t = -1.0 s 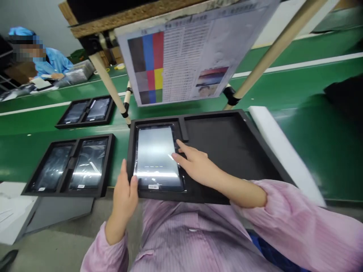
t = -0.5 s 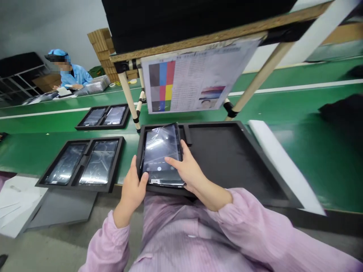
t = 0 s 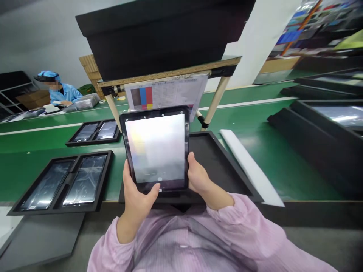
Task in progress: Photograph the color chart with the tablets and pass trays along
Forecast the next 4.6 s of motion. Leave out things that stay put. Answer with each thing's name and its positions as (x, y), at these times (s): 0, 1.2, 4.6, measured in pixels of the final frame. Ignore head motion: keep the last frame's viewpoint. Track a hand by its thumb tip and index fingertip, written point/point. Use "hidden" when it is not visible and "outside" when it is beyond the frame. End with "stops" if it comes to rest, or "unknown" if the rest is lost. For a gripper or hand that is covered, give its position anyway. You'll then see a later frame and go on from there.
black tablet with white label: (156, 150) (158, 150) (193, 152)
black foam tray with two tablets: (95, 132) (95, 132) (137, 131)
left hand: (156, 181)/(125, 160) (164, 182)/(127, 164) (121, 126)/(122, 128)
right hand: (188, 151)/(167, 151) (191, 151)/(167, 153) (181, 166)/(176, 157)

